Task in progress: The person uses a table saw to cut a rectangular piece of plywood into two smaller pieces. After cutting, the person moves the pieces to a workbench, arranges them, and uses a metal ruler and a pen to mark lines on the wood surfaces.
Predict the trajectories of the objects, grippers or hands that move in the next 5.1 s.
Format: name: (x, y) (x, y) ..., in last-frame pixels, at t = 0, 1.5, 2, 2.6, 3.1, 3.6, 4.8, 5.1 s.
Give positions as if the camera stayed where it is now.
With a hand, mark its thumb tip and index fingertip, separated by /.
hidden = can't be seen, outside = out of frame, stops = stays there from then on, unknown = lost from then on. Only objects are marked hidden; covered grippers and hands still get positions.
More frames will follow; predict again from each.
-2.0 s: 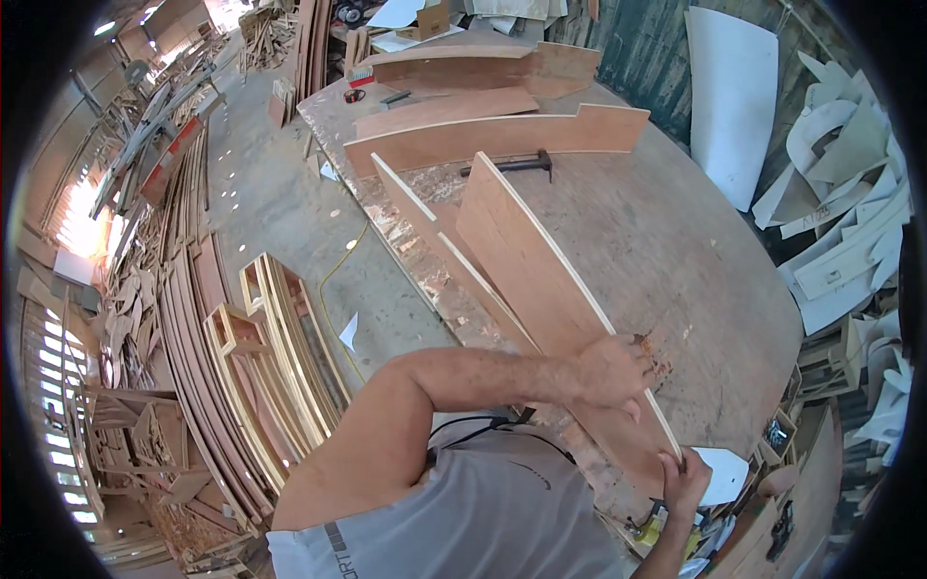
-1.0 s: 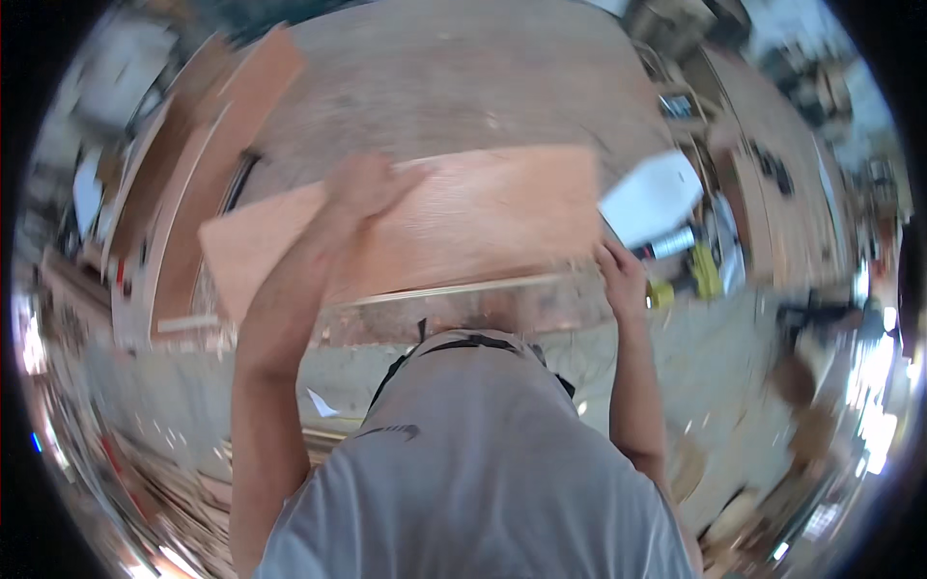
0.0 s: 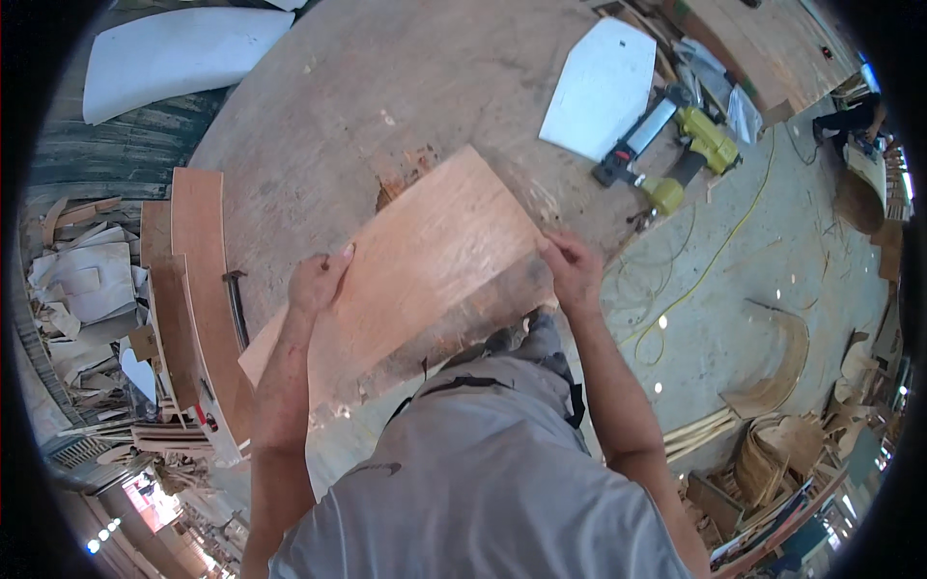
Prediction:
rectangular plywood panel: (403, 268) (417, 262) (415, 262) (401, 277) (371, 304) (371, 288) stops
left hand: (348, 253)/(330, 276) (387, 225)/(364, 236) (385, 222)/(360, 235) (393, 230)/(377, 244) (431, 222)/(411, 208) (434, 213)/(409, 201) (443, 204)/(415, 190) (442, 204)/(412, 188)
right hand: (540, 245)/(541, 237) (532, 248)/(536, 236) (531, 249)/(533, 236) (532, 247)/(534, 233) (570, 211)/(572, 219) (572, 200)/(574, 199) stops

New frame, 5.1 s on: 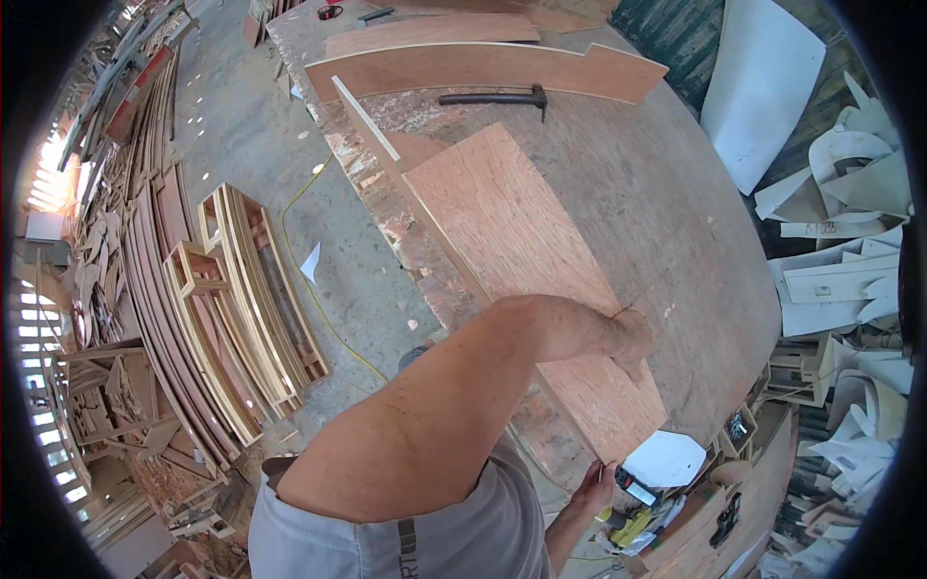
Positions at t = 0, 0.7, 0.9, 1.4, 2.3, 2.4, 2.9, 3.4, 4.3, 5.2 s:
left hand: (633, 386)/(635, 348) (631, 384)/(634, 346) (631, 386)/(635, 347) (636, 387)/(633, 351) (632, 384)/(635, 347) (632, 385)/(636, 348) (634, 386)/(633, 350) (633, 388)/(635, 353) (632, 389)/(629, 355) (438, 211)/(423, 190)
right hand: (615, 464)/(613, 462) (616, 463)/(614, 461) (616, 463)/(612, 461) (619, 463)/(613, 460) (615, 462)/(612, 461) (615, 466)/(611, 465) (620, 460)/(615, 458) (620, 463)/(615, 461) (651, 435)/(629, 437) (642, 430)/(632, 426)

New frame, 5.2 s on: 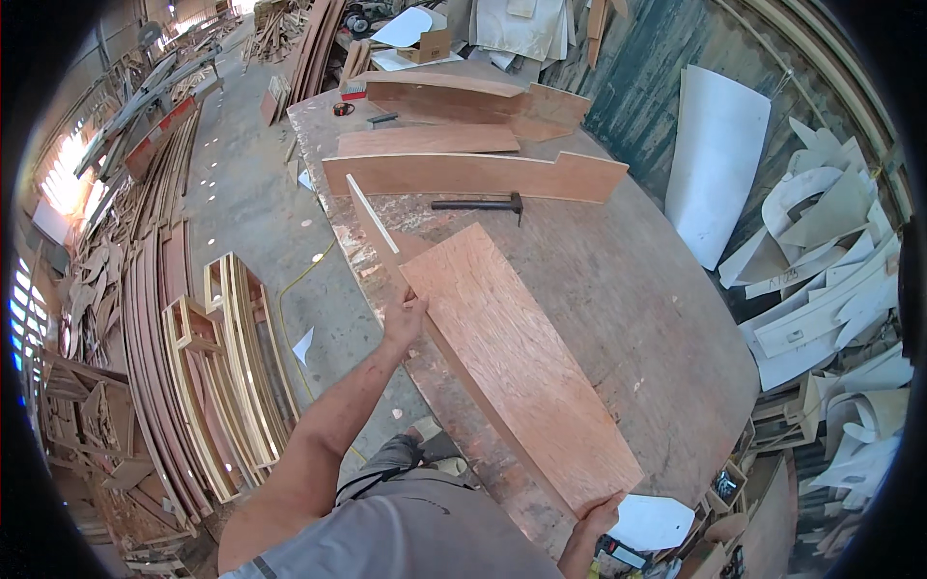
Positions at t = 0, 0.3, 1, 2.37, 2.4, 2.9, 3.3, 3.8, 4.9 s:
rectangular plywood panel: (519, 365) (516, 366) (516, 366) (525, 386) (520, 380) (512, 375) (386, 242) (243, 117) (321, 140)
left hand: (426, 299)/(415, 282) (432, 303)/(422, 286) (434, 303)/(420, 286) (413, 293)/(406, 284) (409, 294)/(403, 286) (425, 334)/(437, 324) (307, 203)/(338, 196) (187, 130)/(196, 131) (312, 121)/(303, 128)
right hand: (621, 496)/(612, 495) (624, 498)/(608, 495) (625, 494)/(608, 498) (620, 503)/(610, 499) (619, 503)/(610, 500) (635, 539)/(634, 525) (473, 431)/(477, 425) (378, 284)/(379, 289) (408, 181)/(418, 180)

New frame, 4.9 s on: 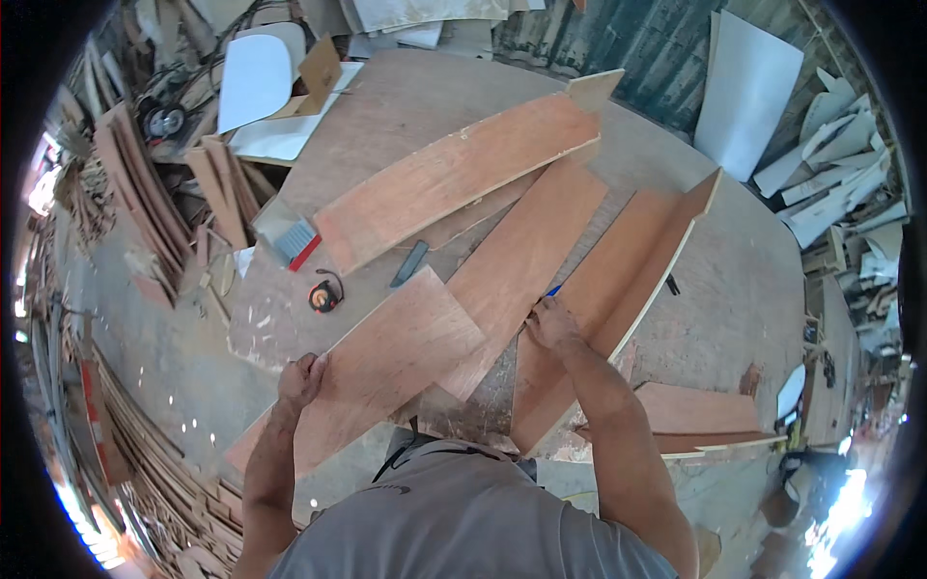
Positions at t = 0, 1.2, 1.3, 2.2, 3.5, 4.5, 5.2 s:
rectangular plywood panel: (369, 369) (370, 350) (370, 347) (357, 370) (428, 368) (399, 356) (390, 369)
long plywood panel: (514, 272) (514, 272) (514, 272) (514, 272) (514, 272) (575, 280) (553, 280)
blue pen: (549, 295) (549, 295) (549, 295) (556, 326) (534, 324) (643, 292) (492, 194)
metal try square ruler: (410, 265) (410, 265) (410, 265) (410, 265) (410, 265) (410, 265) (421, 299)
left hand: (324, 358)/(316, 372) (310, 325)/(307, 348) (314, 324)/(309, 347) (295, 349)/(295, 369) (385, 326)/(383, 337) (392, 312)/(379, 319) (415, 286)/(402, 268)
right hand: (533, 321)/(536, 309) (543, 334)/(545, 312) (545, 334)/(547, 312) (584, 336)/(583, 325) (542, 333)/(524, 337) (628, 302)/(630, 313) (500, 205)/(495, 187)

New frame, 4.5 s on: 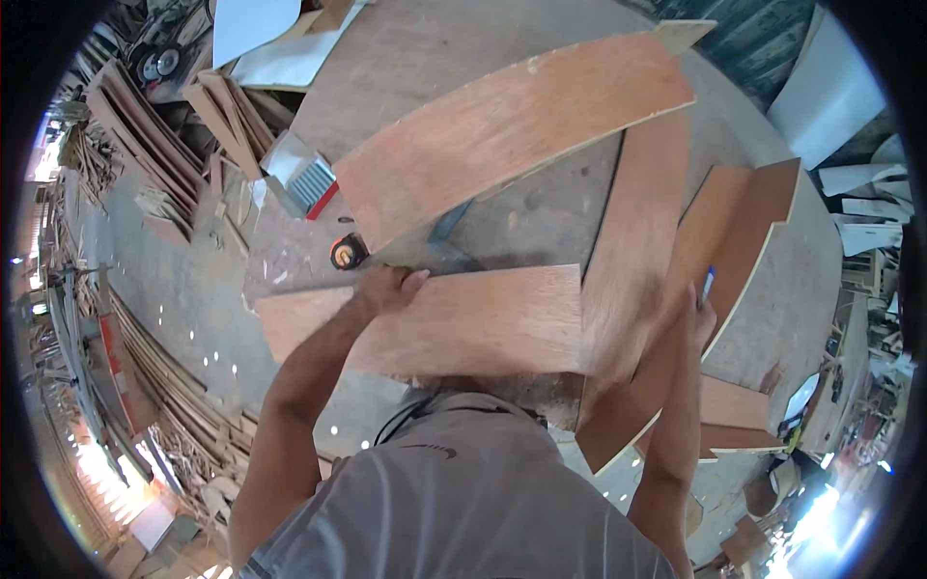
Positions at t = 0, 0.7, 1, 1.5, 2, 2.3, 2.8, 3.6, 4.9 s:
long plywood panel: (637, 253) (618, 256) stops
blue pen: (707, 287) (572, 161) (586, 115) (610, 137) (589, 227) (705, 146) (658, 103) (642, 94) (643, 87)
metal try square ruler: (452, 239) (462, 260) (427, 283) (267, 249) (496, 68) (540, 50) (551, 62) (556, 65) (563, 54)
left hand: (427, 275)/(411, 277) (453, 237)/(437, 215) (408, 280)/(399, 257) (264, 319)/(264, 326) (406, 80)/(410, 83) (449, 64)/(443, 65) (438, 73)/(430, 72) (441, 78)/(434, 75) (454, 82)/(448, 81)
right hand: (687, 288)/(685, 298) (573, 169)/(568, 144) (577, 127)/(584, 113) (591, 127)/(583, 137) (558, 228)/(555, 238) (680, 138)/(669, 143) (636, 97)/(625, 93) (619, 92)/(610, 86) (624, 92)/(616, 81)

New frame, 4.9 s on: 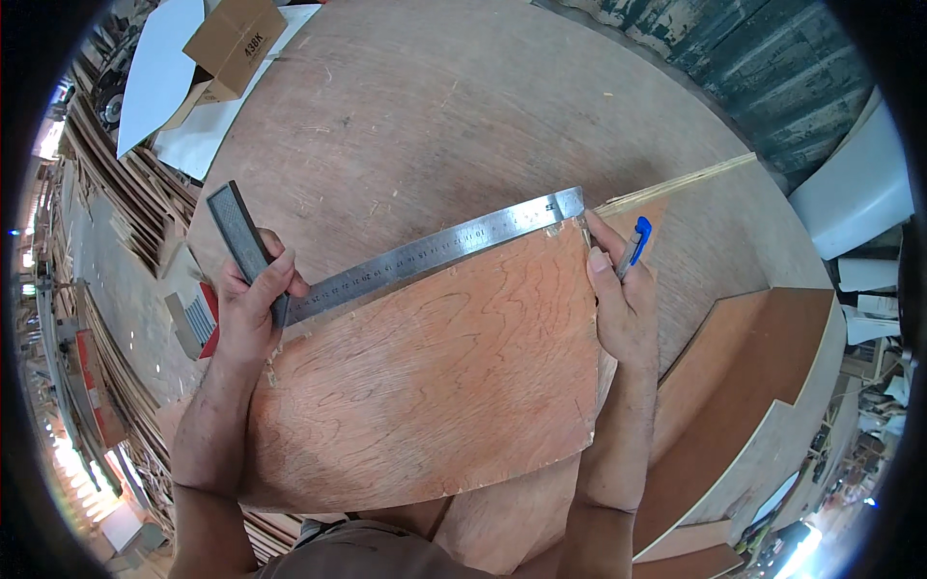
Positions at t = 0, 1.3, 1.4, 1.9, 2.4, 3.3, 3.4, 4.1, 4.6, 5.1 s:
rectangular plywood panel: (398, 518) (398, 518) (398, 518) (293, 472) (288, 566) outside stops
long plywood panel: (529, 499) (562, 469) (591, 463) (643, 443) stops
blue pen: (634, 246) (517, 454) (570, 434) (489, 482) outside outside outside outside outside outside
metal try square ruler: (420, 256) (134, 441) (152, 456) (195, 405) (211, 421) (285, 325) (259, 347) outside outside outside
left hand: (286, 256)/(282, 251) (127, 491)/(135, 497) (153, 500)/(159, 505) (190, 433)/(192, 429) (184, 433)/(190, 430) (203, 333)/(205, 320) (187, 360)/(186, 349) outside outside outside
right hand: (596, 252)/(590, 218) (502, 468)/(523, 453) (564, 446)/(561, 437) (478, 487)/(497, 473) outside/(486, 578) outside outside outside outside outside

